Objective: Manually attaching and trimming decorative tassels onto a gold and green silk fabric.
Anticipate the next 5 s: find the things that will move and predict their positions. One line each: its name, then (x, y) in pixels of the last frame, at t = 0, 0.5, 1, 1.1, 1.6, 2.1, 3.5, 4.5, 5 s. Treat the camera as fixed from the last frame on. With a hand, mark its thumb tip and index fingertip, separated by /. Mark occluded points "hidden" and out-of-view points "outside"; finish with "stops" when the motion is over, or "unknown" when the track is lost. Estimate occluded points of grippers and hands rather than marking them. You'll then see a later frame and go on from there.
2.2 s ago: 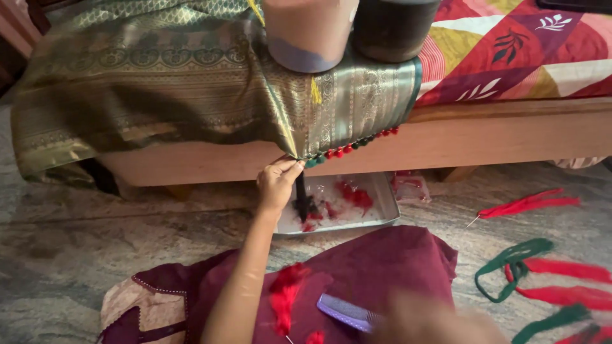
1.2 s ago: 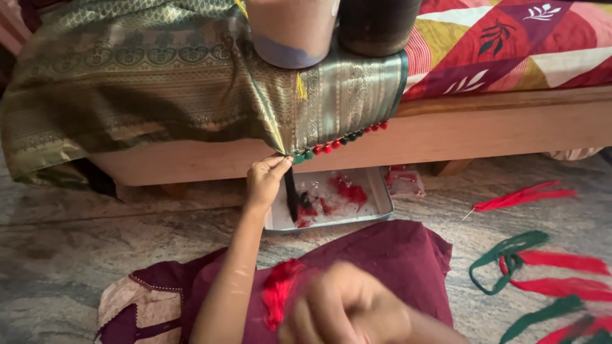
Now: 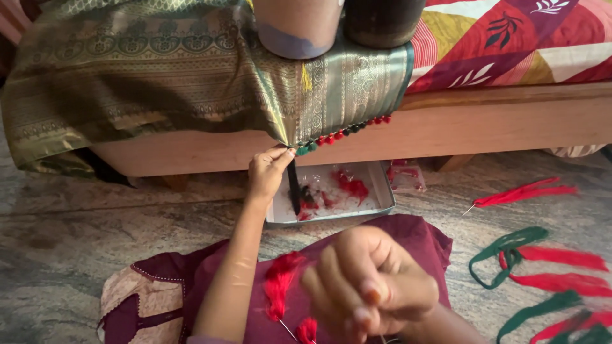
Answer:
right hand: (381, 291)/(381, 297) (418, 224)/(415, 234) outside/(448, 342) (402, 271)/(397, 270) (306, 149)/(306, 149) (316, 141)/(311, 143) (307, 155)/(305, 151) (303, 154)/(299, 146) (315, 152)/(302, 147)

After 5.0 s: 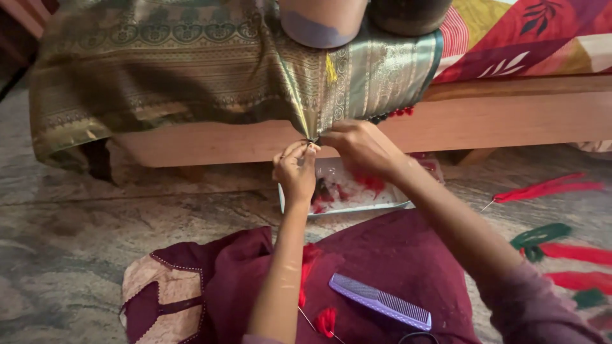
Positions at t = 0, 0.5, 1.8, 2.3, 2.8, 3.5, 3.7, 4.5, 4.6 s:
dark green thread bundle: (318, 182) hidden (320, 177) (315, 175) (322, 169) stops
left hand: (313, 147)/(316, 149) (314, 148)/(313, 148) (315, 145)/(315, 149) (319, 145)/(313, 142) (314, 135)/(314, 132) (316, 139)/(312, 138) (320, 141)/(316, 141) (305, 133)/(308, 132) (307, 134)/(306, 135)
right hand: (335, 145)/(321, 139) (305, 133)/(307, 131) (326, 138)/(327, 136) (325, 138)/(323, 139) (329, 137)/(326, 137) (326, 141)/(325, 134) (328, 144)/(325, 136) (329, 144)/(331, 144) (329, 144)/(331, 145)

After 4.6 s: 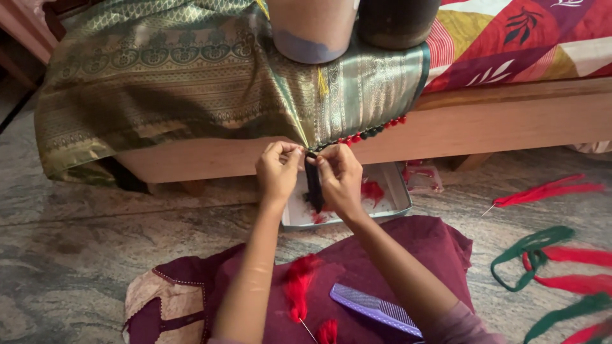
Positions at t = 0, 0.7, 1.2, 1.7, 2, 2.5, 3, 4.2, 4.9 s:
gold and green silk fabric: (226, 80) (223, 86) (222, 85) (223, 84) (226, 82) (232, 86) (231, 83) (234, 81) (241, 112)
dark green thread bundle: (313, 182) (315, 182) (314, 189) (315, 179) (316, 179) (327, 177) (315, 186) stops
left hand: (299, 148)/(299, 149) (311, 151)/(309, 147) (311, 150)/(305, 148) (309, 145)/(307, 144) (299, 144)/(297, 149) (313, 133)/(318, 150) (290, 141)/(300, 152) (299, 162)/(301, 164) (297, 158)/(299, 160)
right hand: (321, 157)/(323, 159) (321, 149)/(320, 142) (318, 148)/(315, 143) (319, 150)/(320, 149) (330, 143)/(333, 141) (331, 136)/(333, 137) (321, 146)/(322, 146) outside/(397, 338) outside/(431, 339)

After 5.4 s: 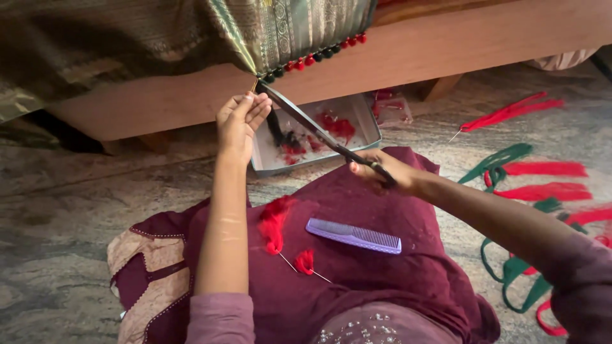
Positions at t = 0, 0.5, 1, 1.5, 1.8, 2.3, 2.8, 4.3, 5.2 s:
gold and green silk fabric: (167, 38) (166, 45) (169, 32) (167, 24) (168, 23) (175, 29) (169, 36) (173, 46) (170, 43)
dark green thread bundle: (274, 121) (274, 121) (274, 121) (274, 121) (272, 99) (277, 124) (263, 135) (262, 125) (265, 128)
black-handled scissors: (330, 141) (320, 133) (324, 134) (326, 131) (338, 126) (347, 121) (338, 103) (327, 93) (327, 94)
left hand: (247, 94)/(251, 97) (250, 94)/(250, 96) (249, 93)/(249, 95) (251, 92)/(248, 86) (261, 80)/(257, 77) (269, 79)/(276, 88) (263, 94)/(274, 96) stops
right hand: (351, 166)/(360, 174) (337, 150)/(352, 161) (334, 152)/(338, 161) (340, 155)/(343, 162) (351, 151)/(361, 160) (361, 147)/(375, 150) (364, 138)/(388, 123) (360, 123)/(380, 101) (360, 126)/(377, 107)

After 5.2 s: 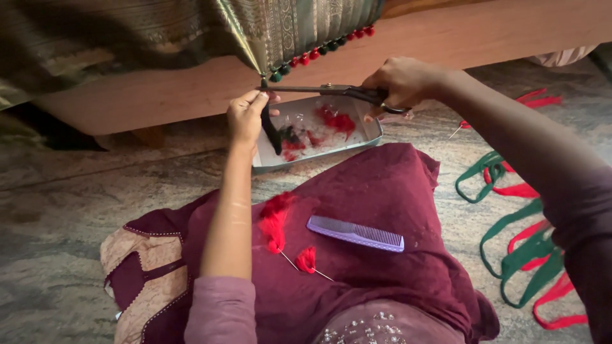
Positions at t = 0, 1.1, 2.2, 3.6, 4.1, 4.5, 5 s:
gold and green silk fabric: (172, 36) (171, 26) (171, 26) (156, 9) (159, 7) stops
dark green thread bundle: (270, 124) (270, 138) (308, 174) (273, 247) stops
black-handled scissors: (335, 90) (339, 103) (350, 261) stops
left hand: (264, 92)/(275, 94) (255, 101)/(264, 103) (258, 117)/(263, 120) (265, 89)/(267, 90) (264, 86)/(268, 81) (246, 66)/(262, 69) (255, 71)/(271, 73)
right hand: (366, 122)/(383, 104) (362, 132)/(373, 126) (341, 193)/(337, 190) (284, 118)/(282, 118) (282, 93)/(289, 88) (354, 55)/(345, 62) (389, 41)/(380, 36)

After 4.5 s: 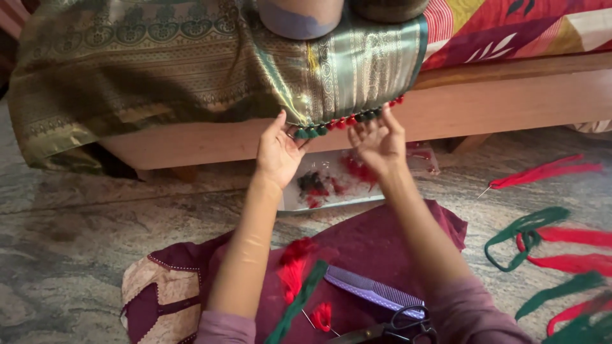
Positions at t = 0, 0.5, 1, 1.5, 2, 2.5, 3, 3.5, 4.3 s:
gold and green silk fabric: (212, 62) (214, 64) (211, 63) (211, 63) (211, 65) (210, 62) (220, 76) stops
dark green thread bundle: (297, 303) (297, 303) (297, 303) (297, 303) (297, 303) (297, 303) (297, 303) (297, 303) (292, 289)
left hand: (281, 112)/(295, 115) (288, 116)/(303, 118) (312, 124)/(315, 126) (318, 122)/(322, 125) (284, 120)/(312, 112) (268, 118)/(316, 111) (269, 121)/(308, 111) (307, 180)/(313, 173) (252, 337)/(244, 336)
right hand: (383, 107)/(373, 112) (418, 96)/(408, 91) (416, 96)/(406, 95) (413, 99)/(405, 98) (410, 100)/(401, 102) (408, 98)/(401, 100) (385, 142)/(380, 140) (351, 312)/(347, 310) (304, 289)/(307, 289)

